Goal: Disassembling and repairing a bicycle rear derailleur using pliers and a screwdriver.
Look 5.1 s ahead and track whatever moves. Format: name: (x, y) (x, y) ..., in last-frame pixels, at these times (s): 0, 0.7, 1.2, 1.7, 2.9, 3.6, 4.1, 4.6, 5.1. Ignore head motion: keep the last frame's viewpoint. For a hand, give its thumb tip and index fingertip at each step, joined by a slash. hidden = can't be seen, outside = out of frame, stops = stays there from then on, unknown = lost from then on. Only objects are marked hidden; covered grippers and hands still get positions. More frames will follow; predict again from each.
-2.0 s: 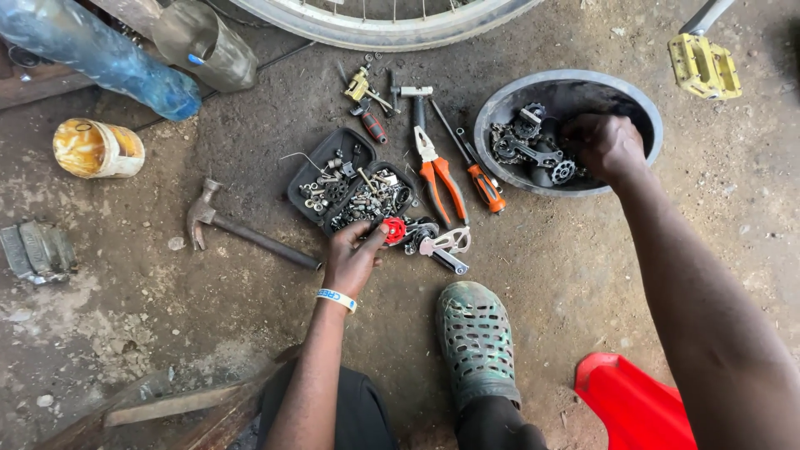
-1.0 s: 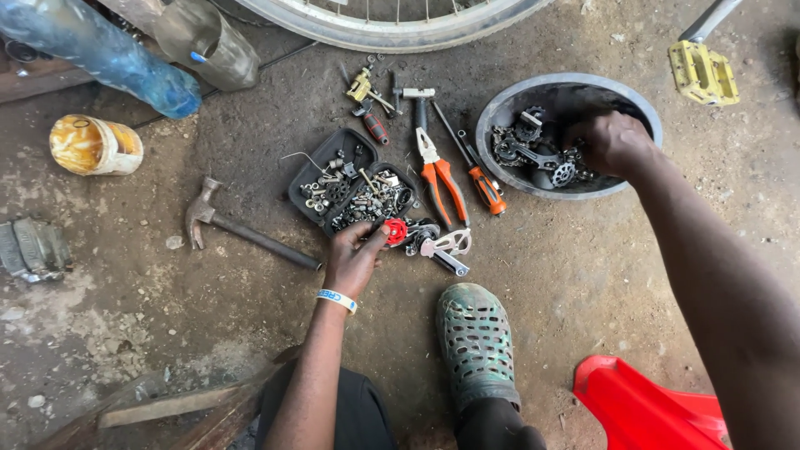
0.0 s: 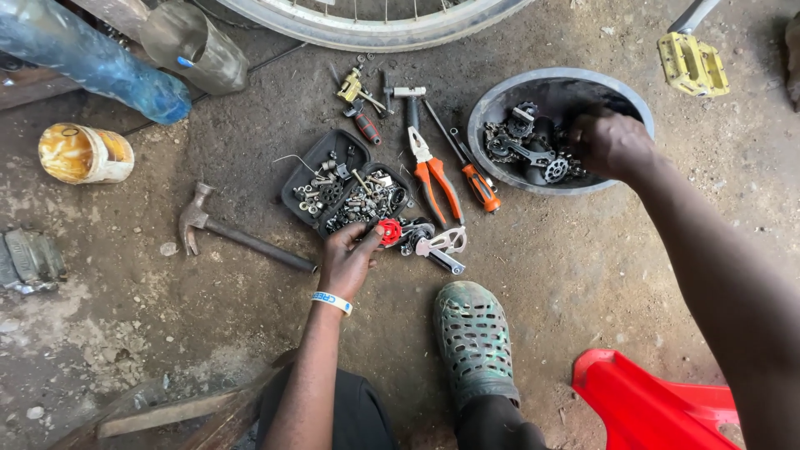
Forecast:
rear derailleur with red pulley: (399, 234) (396, 234) (382, 234) (384, 234) (390, 234) (392, 235) (388, 237) (386, 236) (382, 241)
metal derailleur cage plate: (444, 241) (444, 241) hidden hidden (422, 247) (438, 244) (435, 231) (407, 221) (395, 233)
left hand: (381, 231)/(385, 232) (378, 231)/(380, 235) (379, 224)/(384, 230) (379, 222)/(384, 229) (388, 240)/(382, 243) (388, 239)/(382, 246) (385, 241)/(381, 246) (383, 238)/(378, 241) (372, 245)/(378, 239)
right hand: (575, 143)/(573, 137) (444, 206)/(438, 194) (393, 238)/(384, 232) (390, 235)/(389, 231) (411, 262)/(420, 222) (438, 263)/(446, 232) (439, 232)/(431, 204) (402, 216)/(404, 193) (393, 223)/(385, 210)

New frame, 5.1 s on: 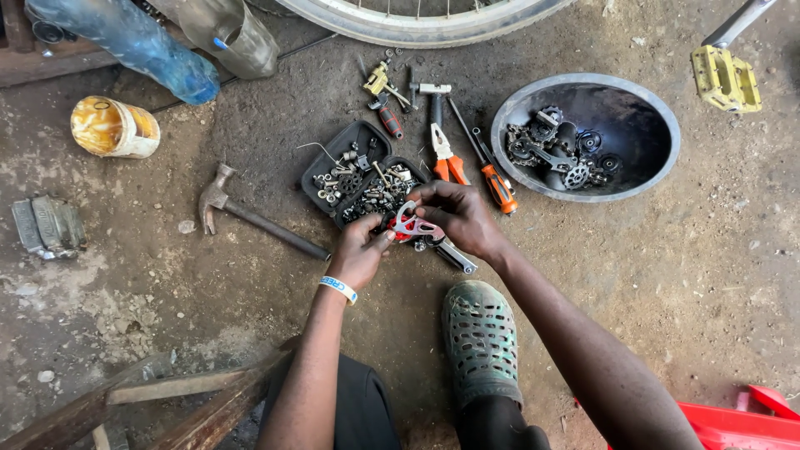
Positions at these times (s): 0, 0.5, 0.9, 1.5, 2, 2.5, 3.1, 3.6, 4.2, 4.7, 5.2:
rear derailleur with red pulley: (400, 233) (399, 232) (398, 232) (401, 228) (409, 227) (414, 236) (416, 226) (385, 225) (393, 224) (398, 235) (384, 230)
metal derailleur cage plate: (415, 225) (408, 231) (408, 232) (406, 225) (401, 220) (406, 228) (407, 216) (378, 210) (391, 206) (394, 208) (380, 207)
folding hex key multi-tool: (458, 257) (458, 257) (458, 257) (458, 257) (458, 257) (458, 257) (458, 257) (458, 257) (458, 257) (458, 257) (439, 250)
left hand: (390, 236)/(396, 231) (384, 233)/(399, 227) (387, 231)/(400, 229) (396, 236)/(392, 229) (410, 232)/(408, 222) (420, 242)/(411, 226) (408, 230)/(406, 224) (386, 233)/(376, 221) (375, 229)/(384, 221) (389, 230)/(392, 222) (372, 226)/(379, 219)
right hand: (413, 215)/(407, 201) (412, 220)/(402, 211) (413, 235)/(411, 212) (415, 237)/(417, 216) (405, 245)/(409, 224) (413, 253)/(417, 233) (418, 231)/(423, 216) (398, 255)/(388, 220) (395, 267)/(378, 224) (442, 222)/(424, 204) (444, 267)/(451, 247)

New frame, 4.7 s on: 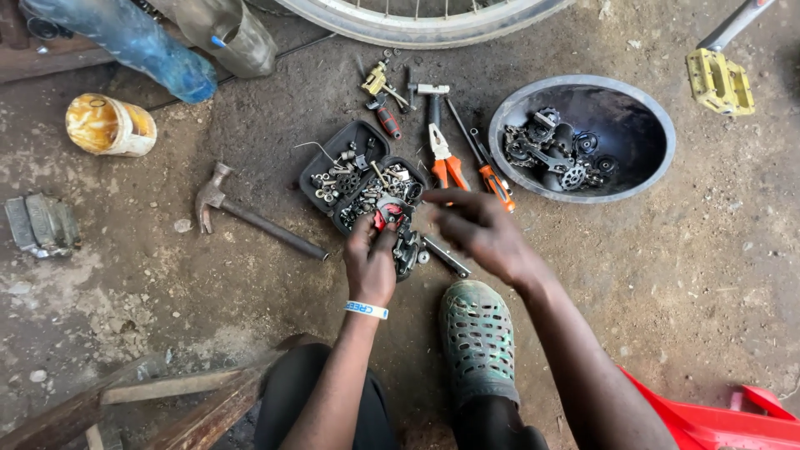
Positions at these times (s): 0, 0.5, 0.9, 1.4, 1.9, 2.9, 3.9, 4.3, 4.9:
rear derailleur with red pulley: (395, 234) (382, 229) (381, 229) (377, 230) (375, 228) (381, 225) stops
metal derailleur cage plate: (391, 207) (377, 206) (377, 207) (372, 209) (370, 207) hidden hidden hidden hidden
folding hex key multi-tool: (449, 260) (436, 249) (446, 261) (436, 249) (417, 228) (413, 238) (427, 246) (427, 254) (436, 260)
left hand: (386, 229)/(389, 221) (370, 225)/(376, 218) (378, 220)/(384, 215) (370, 225)/(374, 217) (368, 224)/(370, 217) (374, 225)/(371, 211) (376, 236)/(376, 206) (377, 237)/(379, 208) (378, 229)/(378, 210)
right hand: (439, 221)/(422, 203) (441, 266)/(448, 247) (459, 224)/(459, 222) (433, 186)/(444, 193) (396, 229)/(410, 200) (412, 247)/(408, 237) (414, 250)/(406, 236) (413, 268)/(427, 245) (434, 227)/(426, 245)

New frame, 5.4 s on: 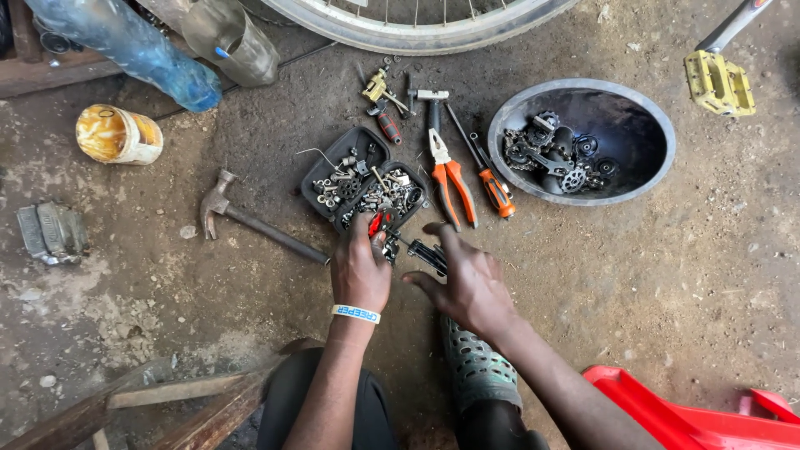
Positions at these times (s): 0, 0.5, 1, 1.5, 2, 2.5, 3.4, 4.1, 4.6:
right hand: (411, 278)/(426, 231) (418, 269)/(421, 247) (412, 275)/(424, 261) (421, 270)/(427, 253) (416, 269)/(422, 248) (410, 267)/(421, 259) (412, 270)/(419, 261) (423, 252)/(426, 254) (413, 266)/(425, 256)

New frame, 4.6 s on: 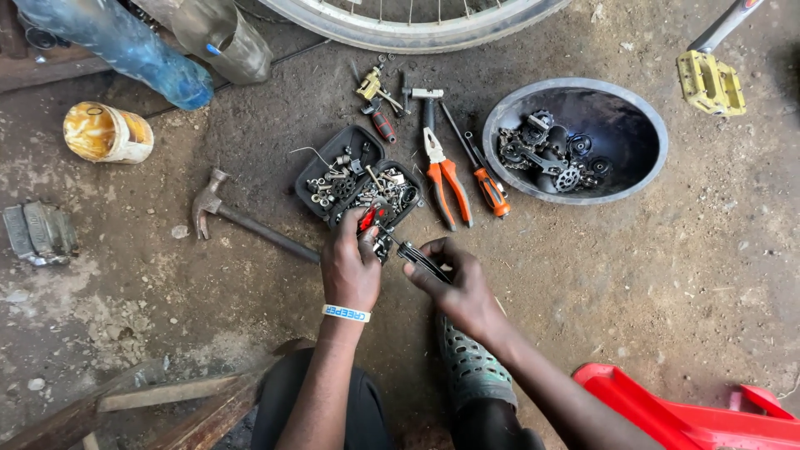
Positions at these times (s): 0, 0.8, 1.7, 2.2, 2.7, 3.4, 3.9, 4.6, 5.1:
folding hex key multi-tool: (424, 261) (421, 268) (423, 266) (424, 259) (427, 261) (429, 273) (418, 256) (424, 264) (429, 281)
right hand: (406, 268)/(418, 256) (419, 247)/(403, 262) (420, 250)/(404, 273) (404, 273)/(419, 249) (413, 272)/(415, 257) (420, 254)/(405, 276) (420, 254)/(421, 270) (421, 255)/(412, 280) (423, 261)/(402, 288)

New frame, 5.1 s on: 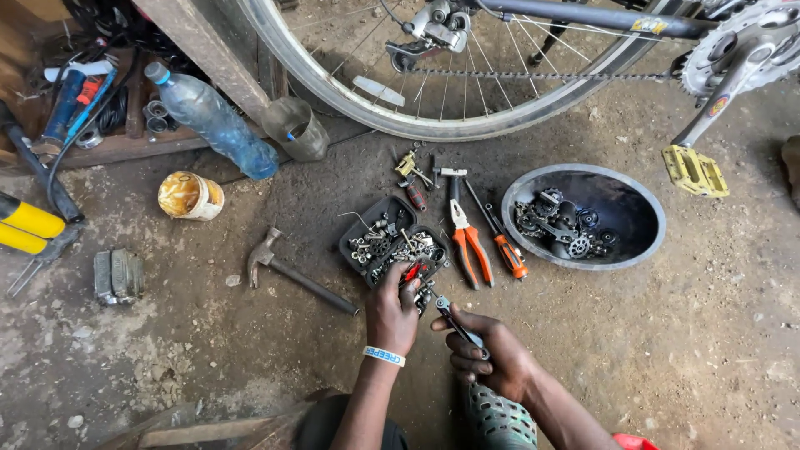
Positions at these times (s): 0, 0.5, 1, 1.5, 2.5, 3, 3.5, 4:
rear derailleur with red pulley: (419, 281) (417, 281) (417, 280) (436, 286) (439, 288) (445, 298) (457, 308) (459, 312)
metal derailleur cage plate: hidden hidden hidden hidden (443, 280) (451, 288) (468, 303) (468, 310)
folding hex key multi-tool: (458, 323) (458, 324) (458, 322) (477, 316) (476, 323) (481, 331) (488, 339) (498, 344)
left hand: (406, 287)/(411, 266) (404, 287)/(409, 267) (405, 281)/(412, 268) (428, 285)/(438, 264) (430, 285)/(441, 267) (429, 305)/(452, 271) (429, 304)/(465, 280) (432, 305)/(465, 285)
right hand: (452, 306)/(434, 328) (459, 300)/(444, 326) (453, 313)/(437, 323) (471, 322)/(464, 326) (477, 336)/(468, 306) (491, 334)/(477, 314) (504, 343)/(489, 324) (510, 351)/(497, 338)

